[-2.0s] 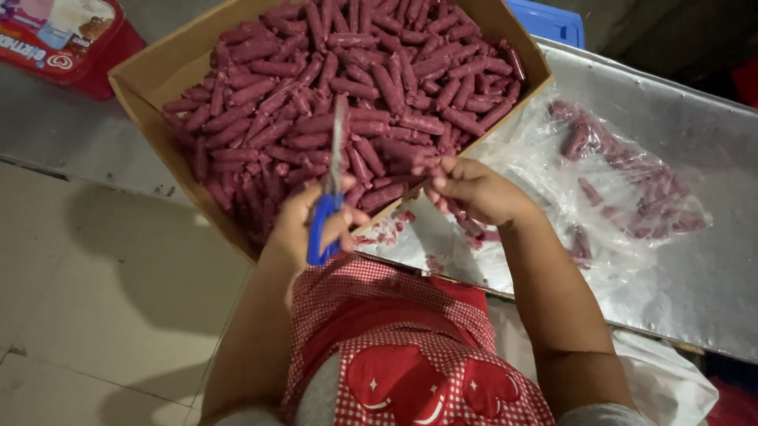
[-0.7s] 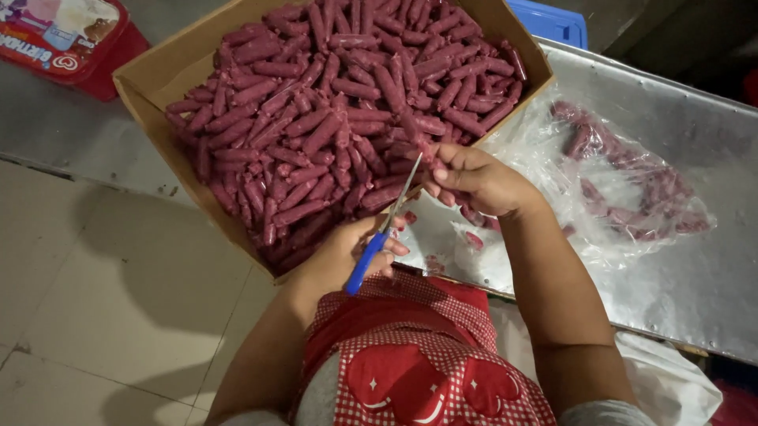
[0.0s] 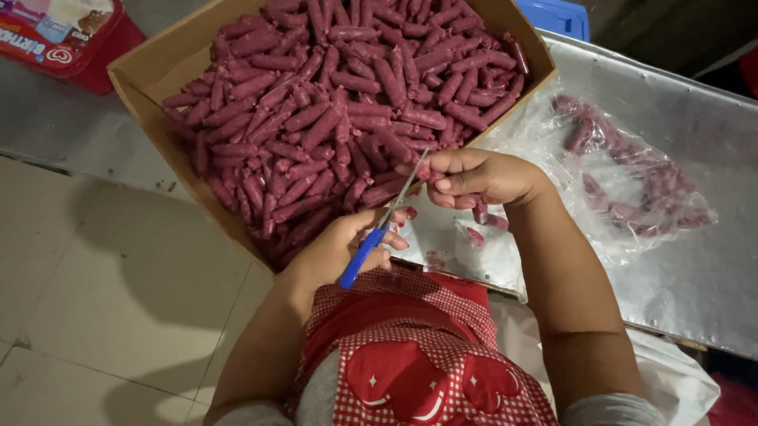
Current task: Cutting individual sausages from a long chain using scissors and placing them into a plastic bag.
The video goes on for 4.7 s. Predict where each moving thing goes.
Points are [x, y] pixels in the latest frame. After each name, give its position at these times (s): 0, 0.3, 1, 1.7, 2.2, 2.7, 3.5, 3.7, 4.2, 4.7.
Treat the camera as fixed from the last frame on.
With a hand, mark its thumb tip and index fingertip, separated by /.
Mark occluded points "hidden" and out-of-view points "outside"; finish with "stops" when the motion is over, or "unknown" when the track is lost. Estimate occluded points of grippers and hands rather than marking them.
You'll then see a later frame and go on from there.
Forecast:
blue-handled scissors: [381, 224] [368, 205] [393, 212] [425, 230] [421, 234] [421, 232] [420, 218] [395, 203] [366, 208] [388, 211]
chain of linked red sausages: [464, 196] [462, 181] [468, 183] [489, 209] [513, 187] [494, 180] [488, 179] [466, 171] [459, 158] [439, 169]
left hand: [389, 257]/[404, 216] [382, 242]/[389, 202] [403, 241]/[395, 213] [431, 261]/[434, 235] [409, 262]/[414, 225] [404, 253]/[415, 213] [422, 250]/[430, 216] [403, 230]/[408, 196] [382, 243]/[390, 211] [396, 245]/[403, 204]
right hand: [439, 184]/[422, 185] [431, 160]/[426, 164] [424, 157]/[419, 160] [469, 194]/[463, 189] [503, 158]/[498, 140] [476, 149]/[471, 136] [480, 192]/[471, 176] [463, 199]/[460, 184] [438, 136]/[442, 140] [418, 171]/[422, 169]

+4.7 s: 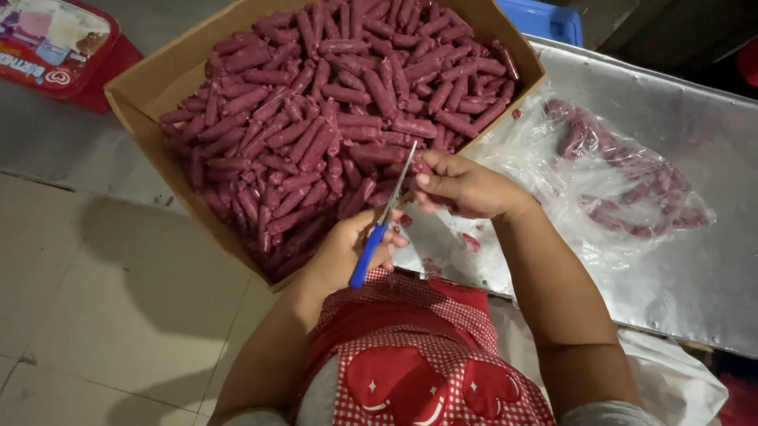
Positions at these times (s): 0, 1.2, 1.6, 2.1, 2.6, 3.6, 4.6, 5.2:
blue-handled scissors: [383, 220] [368, 218] [348, 206] [383, 223] [369, 205] [363, 208] [286, 134] [266, 61]
chain of linked red sausages: [431, 178] [414, 184] [436, 181] [428, 191] [432, 169] [411, 174] [473, 172] [473, 172]
left hand: [391, 254]/[397, 213] [379, 251]/[387, 211] [365, 236]/[371, 201] [391, 258]/[397, 216] [384, 237]/[388, 199] [378, 239]/[383, 202] [293, 160]/[271, 119] [264, 83]/[255, 52]
right hand: [411, 181]/[415, 178] [409, 202]/[414, 194] [432, 165]/[420, 162] [428, 173]/[407, 165] [441, 187]/[438, 179] [403, 188]/[407, 185] [345, 165]/[326, 106] [309, 57]/[328, 25]

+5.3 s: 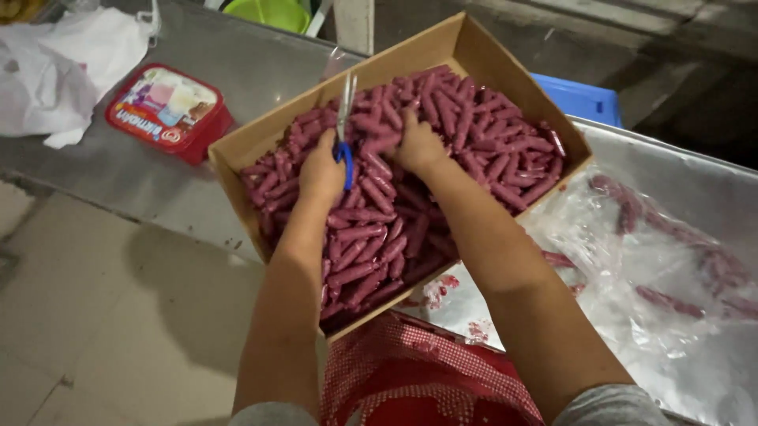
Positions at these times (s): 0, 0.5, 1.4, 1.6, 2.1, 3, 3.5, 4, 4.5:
blue-handled scissors: [342, 135] [325, 142] [458, 325] [461, 328] [461, 318] [450, 316] [420, 293] [440, 314] [417, 297]
chain of linked red sausages: [554, 258] [554, 258] [541, 296] [533, 302] [528, 311] [521, 304] [521, 291] [506, 300] [512, 297]
pile of cut red sausages: [391, 178] [392, 179] [403, 201] stops
left hand: [343, 158]/[337, 131] [342, 162]/[320, 134] [463, 359]/[474, 327] [466, 361]/[477, 329] [466, 353]/[471, 324] [459, 353]/[466, 312] [434, 325]/[441, 291] [447, 350]/[453, 304] [429, 329]/[435, 289]
right hand: [385, 149]/[404, 113] [428, 185]/[433, 173] [526, 260]/[522, 257] [516, 274]/[511, 272] [506, 295]/[502, 295] [503, 280]/[483, 273] [499, 268]/[491, 270] [482, 278]/[465, 265] [493, 283]/[480, 279]

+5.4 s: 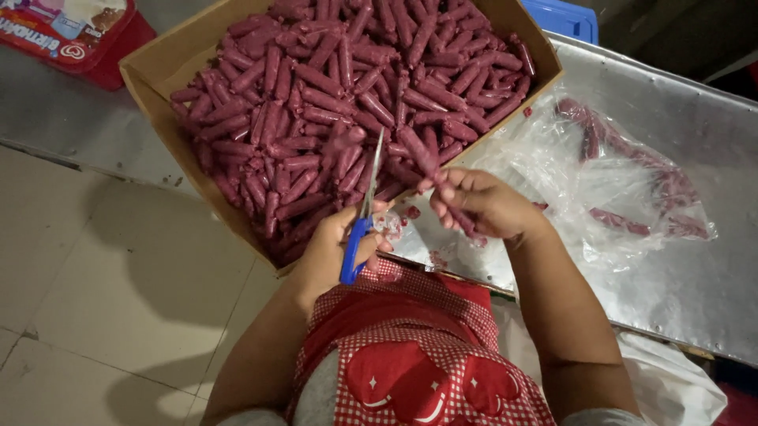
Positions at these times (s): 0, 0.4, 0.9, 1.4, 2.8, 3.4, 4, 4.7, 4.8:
blue-handled scissors: [364, 213] [392, 235] [367, 202] [392, 229] [373, 206] [398, 228] [387, 228] [408, 227] [408, 225]
chain of linked red sausages: [448, 195] [452, 178] [441, 172] [446, 180] [445, 171] [447, 182] [468, 172] [451, 183] [448, 183]
left hand: [380, 242]/[386, 205] [400, 268]/[409, 226] [383, 230]/[386, 194] [398, 264]/[408, 227] [388, 236]/[393, 200] [405, 261]/[415, 221] [399, 258]/[408, 225] [414, 262]/[420, 218] [415, 257]/[421, 216]
right hand: [439, 191]/[431, 193] [445, 172]/[435, 172] [440, 187]/[444, 187] [435, 179]/[428, 176] [443, 188]/[445, 184] [435, 183]/[439, 190] [468, 181]/[455, 172] [444, 193]/[435, 179] [441, 197]/[435, 180]

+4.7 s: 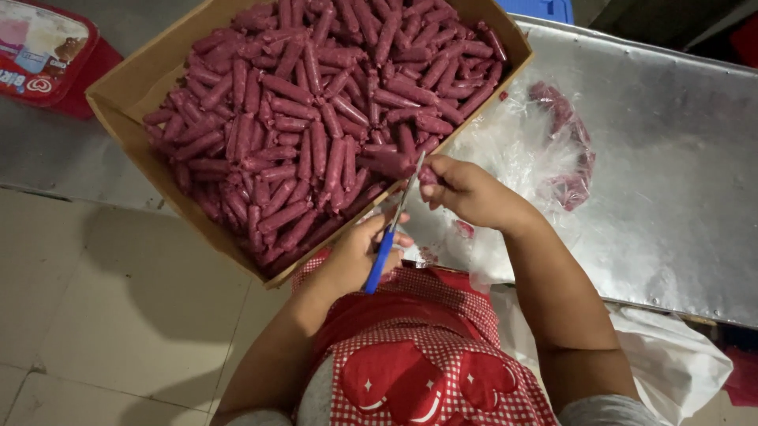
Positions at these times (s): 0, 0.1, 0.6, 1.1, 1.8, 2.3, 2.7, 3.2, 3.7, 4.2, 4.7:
blue-handled scissors: [392, 226] [392, 224] [389, 236] [404, 215] [367, 194] [395, 234] [393, 222] [381, 220] [377, 231] [386, 218] [403, 226]
chain of linked red sausages: [431, 178] [427, 178] [461, 156] [450, 165] [416, 179] [439, 164] [433, 162] [413, 158] [424, 150] [420, 156] [465, 141]
left hand: [401, 261]/[403, 216] [401, 256]/[404, 215] [402, 263]/[409, 226] [412, 249]/[418, 210] [386, 222]/[388, 191] [404, 266]/[410, 231] [401, 257]/[407, 214] [391, 249]/[399, 215] [388, 261]/[399, 229] [399, 247]/[406, 215] [404, 250]/[404, 229]
right hand: [424, 189]/[414, 175] [422, 193]/[415, 176] [459, 173]/[453, 164] [447, 191]/[443, 165] [427, 199]/[424, 186] [435, 178]/[435, 177] [428, 179]/[425, 165] [406, 173]/[402, 150] [416, 165]/[410, 148] [413, 174]/[408, 160] [452, 150]/[452, 132]

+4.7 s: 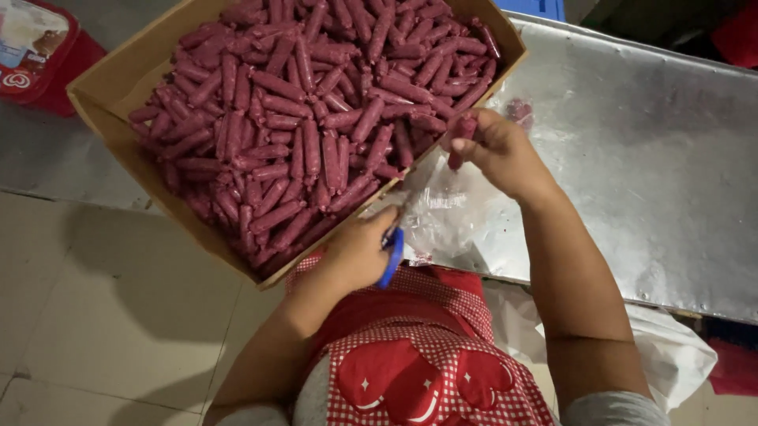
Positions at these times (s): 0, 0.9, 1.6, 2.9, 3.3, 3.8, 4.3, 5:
blue-handled scissors: [399, 225] [420, 244] [429, 191] [428, 216] [405, 202] [402, 194] [394, 191] [359, 207]
chain of linked red sausages: [462, 138] [525, 114] [517, 146] [599, 129] [509, 126] [461, 134] [468, 147] [448, 186]
left hand: [401, 249]/[400, 228] [396, 258]/[409, 239] [443, 219]/[441, 185] [432, 241]/[426, 207] [393, 224]/[404, 175] [385, 217]/[392, 173] [400, 215]/[403, 185] [377, 236]/[382, 204]
right hand: [449, 148]/[448, 130] [537, 91]/[543, 82] [532, 130]/[536, 124] [733, 25]/[744, 24] [515, 81]/[514, 52] [435, 110]/[430, 76] [446, 137]/[438, 80] [425, 149]/[411, 142]

